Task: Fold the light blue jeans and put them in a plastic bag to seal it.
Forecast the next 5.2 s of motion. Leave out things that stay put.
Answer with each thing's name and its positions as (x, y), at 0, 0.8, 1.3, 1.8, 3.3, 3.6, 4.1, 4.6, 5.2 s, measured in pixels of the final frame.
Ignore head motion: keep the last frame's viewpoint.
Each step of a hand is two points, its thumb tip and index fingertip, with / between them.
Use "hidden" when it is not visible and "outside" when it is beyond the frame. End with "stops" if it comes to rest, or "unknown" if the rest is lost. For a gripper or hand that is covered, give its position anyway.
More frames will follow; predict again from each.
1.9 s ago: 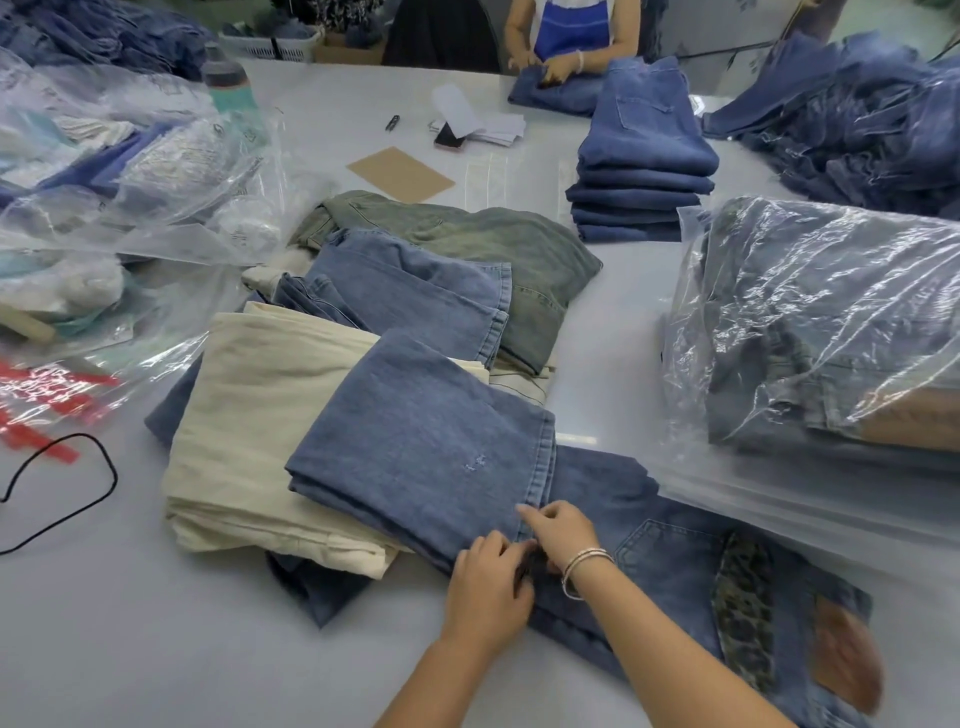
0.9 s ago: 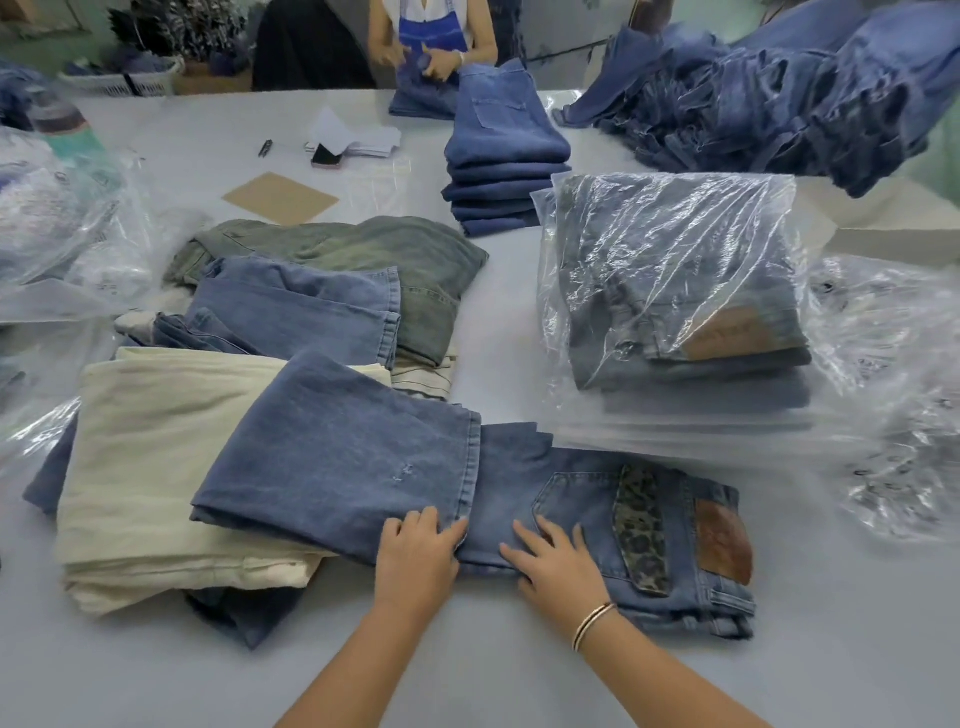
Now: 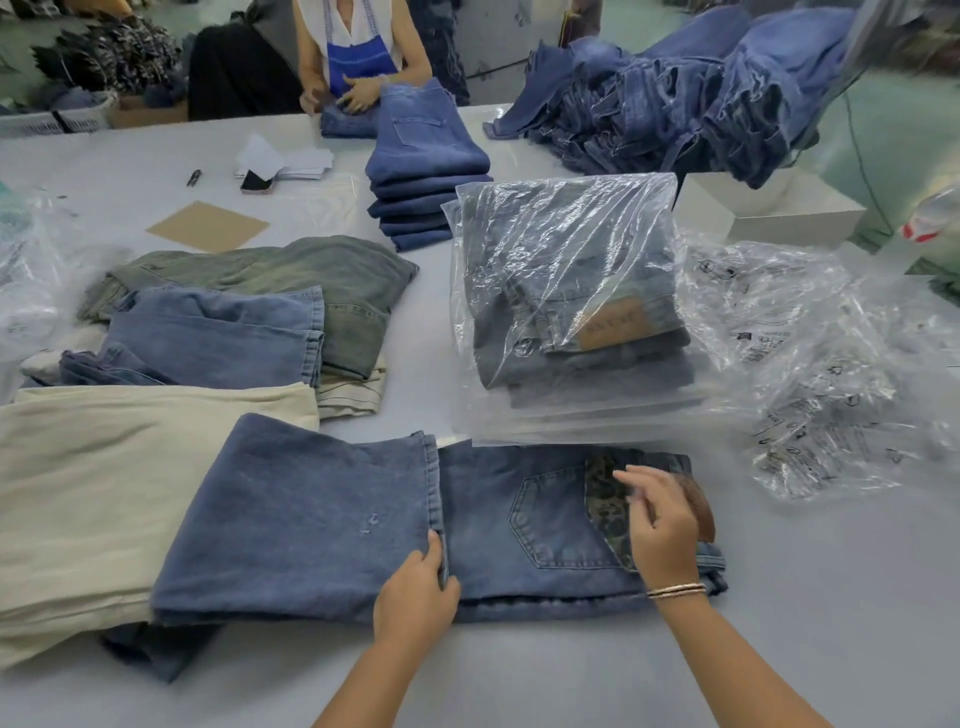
blue jeans with camouflage pocket flap: (442, 525) (393, 531) (326, 518) (313, 524) (417, 531) stops
clear printed plastic zip bag: hidden hidden hidden hidden hidden hidden (857, 388) (853, 383) (820, 388)
left hand: (452, 565)/(430, 517) (504, 537)/(508, 524) (295, 478)/(291, 467) (229, 512)/(177, 504) (428, 534)/(406, 493) (516, 566)/(493, 547) (673, 479)/(694, 443) (681, 468)/(696, 453) (690, 398)/(699, 419)
right hand: (640, 491)/(620, 476) (512, 527)/(539, 473) (441, 513)/(417, 499) (402, 544)/(409, 541) (509, 599)/(499, 567) (584, 528)/(566, 514) (752, 400)/(748, 379) (744, 379)/(745, 385) (756, 394)/(749, 399)

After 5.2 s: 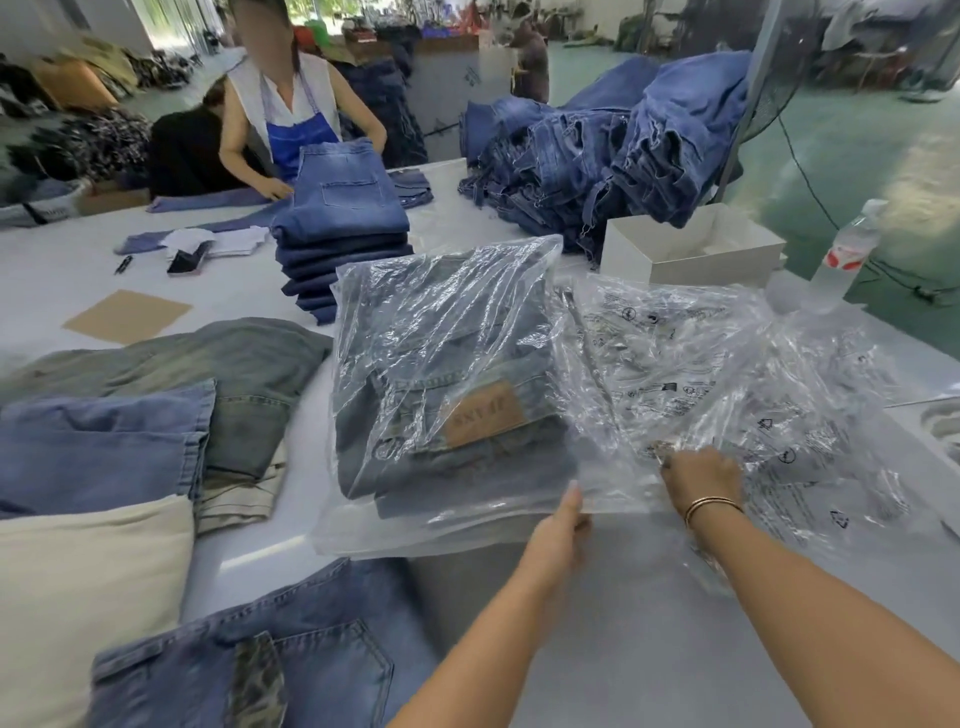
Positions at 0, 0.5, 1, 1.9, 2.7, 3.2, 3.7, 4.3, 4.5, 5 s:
blue jeans with camouflage pocket flap: (262, 657) (262, 657) (262, 657) (262, 657) (262, 657) (277, 727) outside outside (195, 726) outside
clear printed plastic zip bag: (742, 450) (734, 439) (532, 529) (186, 611) (96, 620) (112, 590) (1, 629) outside outside outside
left hand: (580, 488)/(599, 508) (571, 475)/(594, 495) (410, 526)/(418, 513) outside (255, 650)/(255, 632) (273, 681)/(250, 620) (171, 599)/(183, 616) (200, 676)/(218, 613) (172, 692)/(209, 607) (101, 612)/(121, 582)
right hand: (676, 461)/(672, 466) (713, 342)/(696, 353) (325, 643)/(332, 629) (379, 655)/(383, 670) (355, 680)/(346, 642) (332, 697)/(347, 655) outside/(255, 645) outside/(160, 717) (283, 687)/(307, 578) (201, 710)/(211, 680)

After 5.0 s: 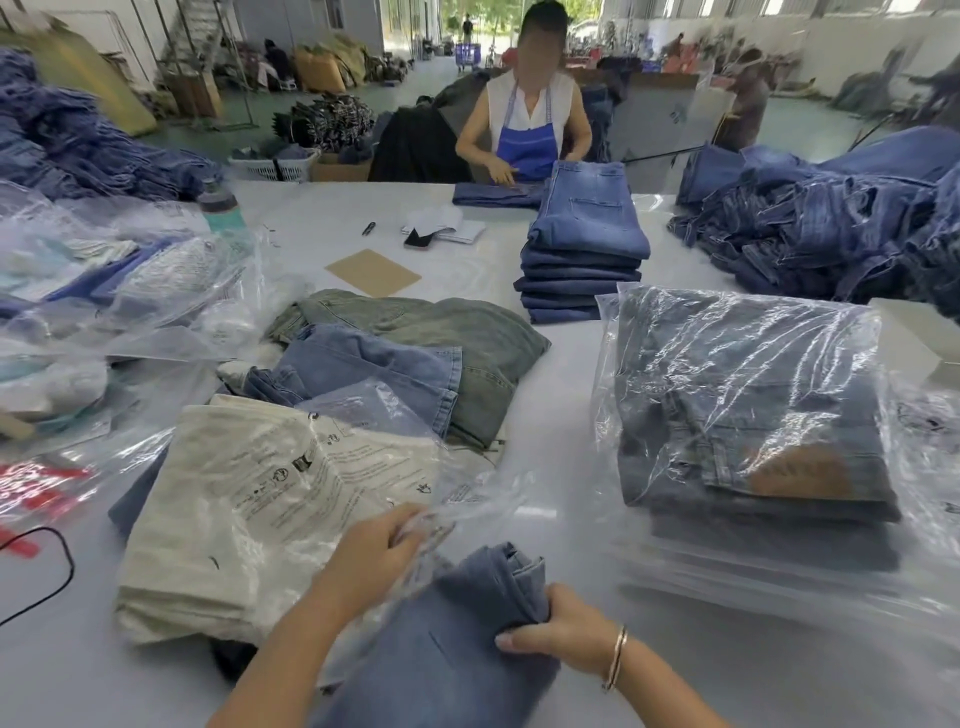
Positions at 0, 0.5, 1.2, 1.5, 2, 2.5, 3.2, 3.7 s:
blue jeans with camouflage pocket flap: (442, 653) (488, 646) (506, 606) (497, 612) (521, 610) (505, 624) (514, 627) (509, 608)
clear printed plastic zip bag: (360, 495) (395, 479) (448, 466) (419, 447) (483, 468) (488, 493) (506, 502) (491, 475)
left hand: (425, 522)/(433, 502) (481, 525)/(503, 493) (387, 609)/(425, 560) (503, 514)/(500, 478) (471, 539)/(467, 516) (415, 613)/(410, 631) (443, 614)/(424, 609) (425, 572)/(448, 569)
right hand: (497, 641)/(493, 618) (502, 608)/(485, 590) (552, 520)/(546, 512) (515, 528)/(510, 498) (552, 554)/(553, 520) (558, 568)/(556, 543) (591, 660)/(598, 622) (571, 555)/(596, 587)

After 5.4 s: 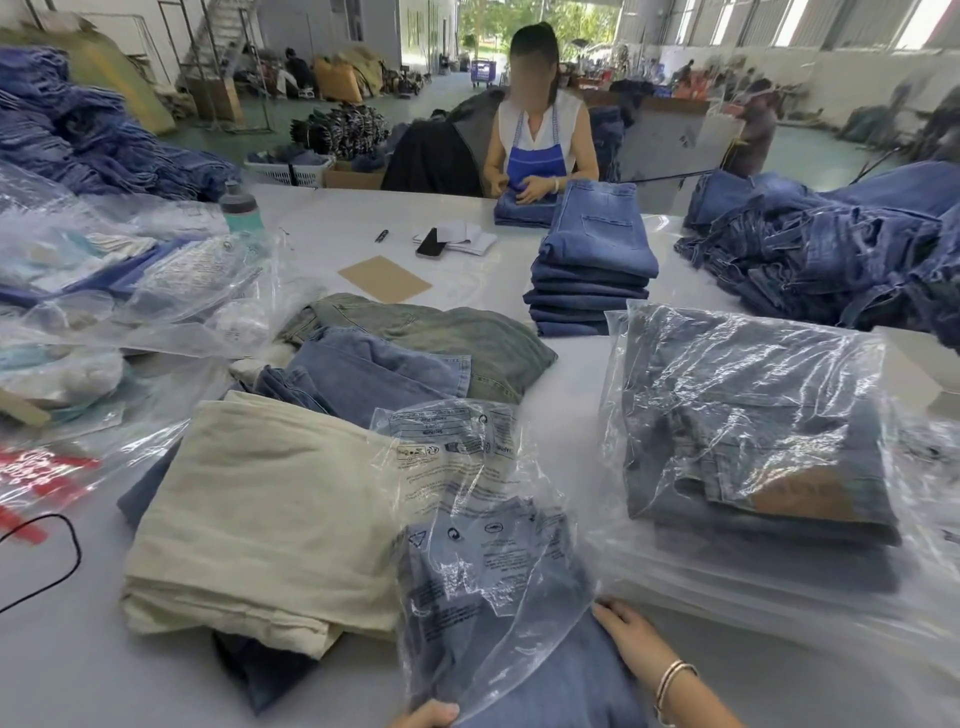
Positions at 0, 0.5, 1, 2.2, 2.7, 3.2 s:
blue jeans with camouflage pocket flap: (510, 630) (481, 593) (442, 541) (486, 475) (512, 547) (521, 541)
clear printed plastic zip bag: (480, 533) (472, 523) (460, 509) (490, 422) (496, 506) (519, 500)

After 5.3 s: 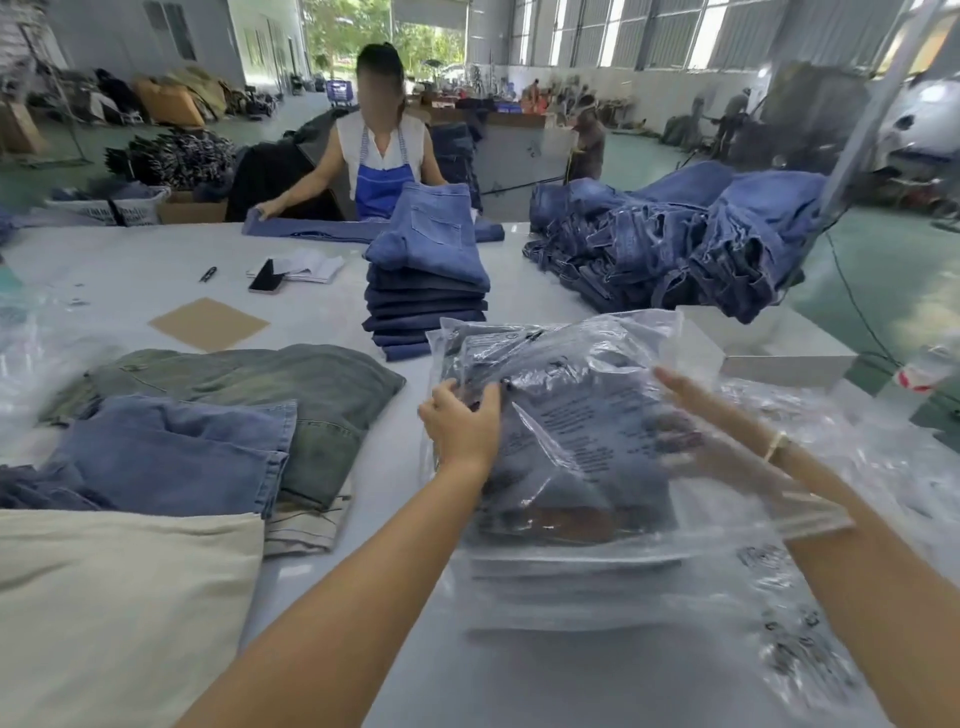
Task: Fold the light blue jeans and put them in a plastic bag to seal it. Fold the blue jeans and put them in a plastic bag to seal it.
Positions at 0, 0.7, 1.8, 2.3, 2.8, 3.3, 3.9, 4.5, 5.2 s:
blue jeans with camouflage pocket flap: (570, 443) (569, 438) (540, 443) stops
clear printed plastic zip bag: (593, 435) (566, 439) (546, 429) stops
blue jeans with camouflage pocket flap: (180, 455) (180, 455) (180, 455) (180, 455) (180, 455) (180, 455) (180, 455) (179, 451) (117, 444)
left hand: (490, 383)/(458, 384) (583, 359)/(541, 320) (560, 392)/(528, 359) (541, 367)/(521, 365) (371, 580)/(365, 520) (117, 677)/(47, 622) (100, 684)/(77, 668) (105, 673)/(74, 638) (104, 682)/(87, 658)
right hand: (648, 382)/(641, 365) (606, 313)/(625, 283) (564, 387)/(575, 357) (561, 393)/(572, 367) (541, 385)/(552, 353) (237, 618)/(256, 580) (185, 498)/(258, 474) (224, 505)/(262, 463) (154, 482)/(170, 457)

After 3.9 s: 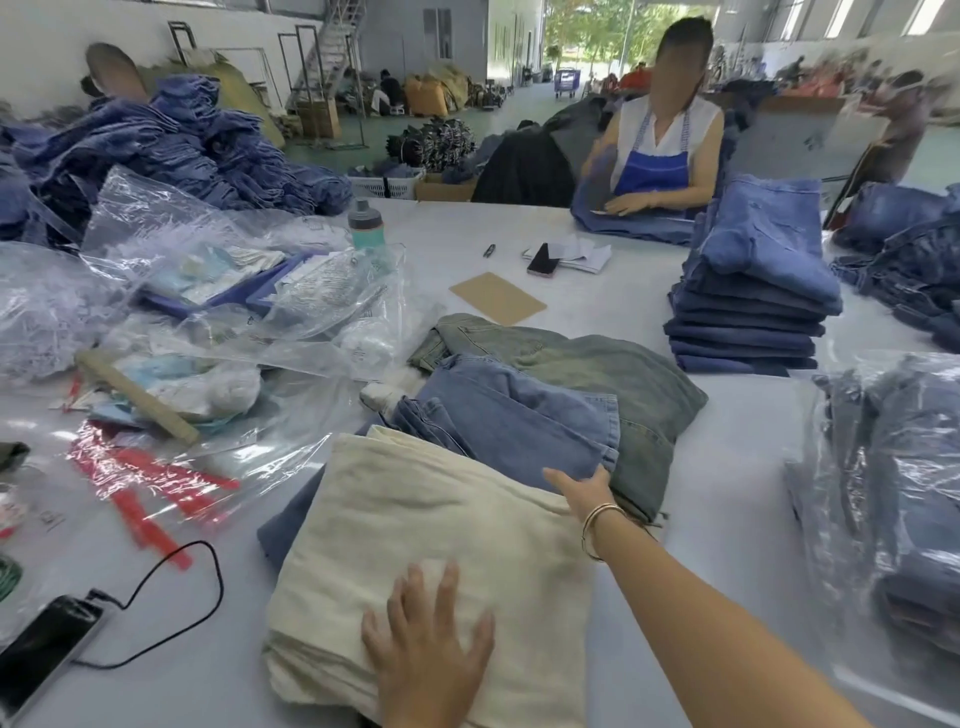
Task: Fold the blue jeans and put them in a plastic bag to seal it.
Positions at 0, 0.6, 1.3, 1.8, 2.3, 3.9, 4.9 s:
blue jeans with camouflage pocket flap: (518, 420) (522, 421) (507, 407) (543, 573) (601, 647) (626, 695) (711, 647)
left hand: (491, 628)/(457, 596) (495, 619)/(462, 571) (494, 627)/(462, 590) unknown
right hand: (541, 471)/(589, 465) (558, 486)/(588, 454) (538, 453)/(544, 431) (661, 649)/(627, 630) outside outside outside

